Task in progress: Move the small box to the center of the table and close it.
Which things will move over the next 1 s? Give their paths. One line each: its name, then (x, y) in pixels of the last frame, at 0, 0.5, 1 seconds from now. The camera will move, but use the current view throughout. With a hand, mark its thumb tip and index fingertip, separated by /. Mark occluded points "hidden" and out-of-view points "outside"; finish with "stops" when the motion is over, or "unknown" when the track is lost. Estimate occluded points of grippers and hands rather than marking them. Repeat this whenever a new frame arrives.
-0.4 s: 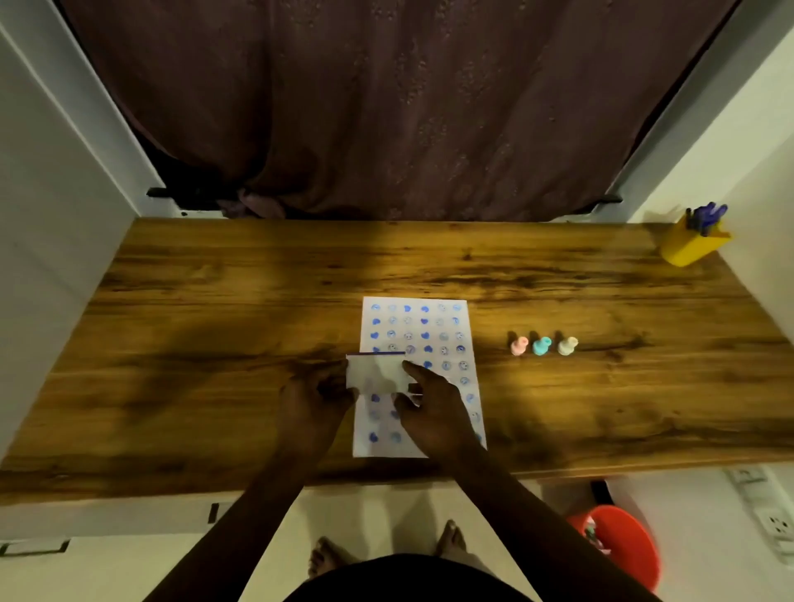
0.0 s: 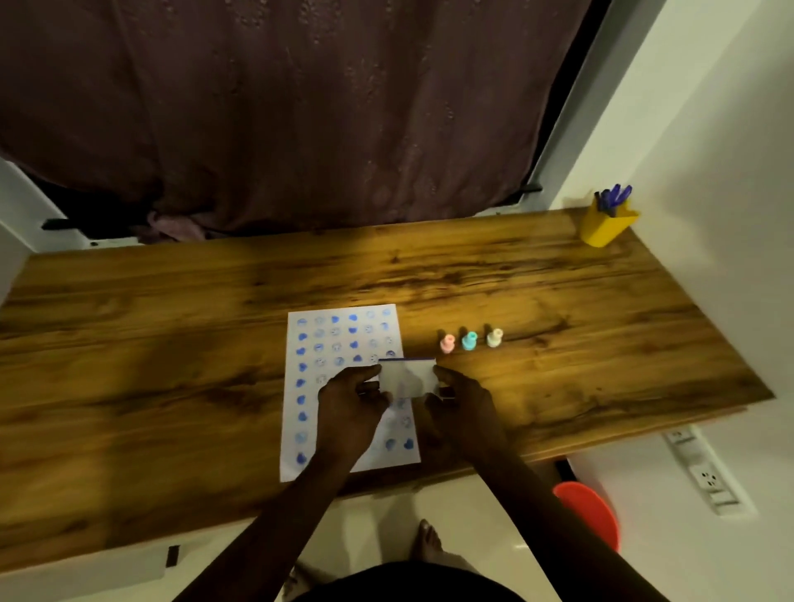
small white box: (407, 377) (470, 379) (472, 380)
left hand: (392, 394)/(381, 368) (455, 392)/(442, 368) (458, 397)/(446, 374)
right hand: (426, 393)/(436, 368) (490, 392)/(495, 370) (499, 387)/(495, 371)

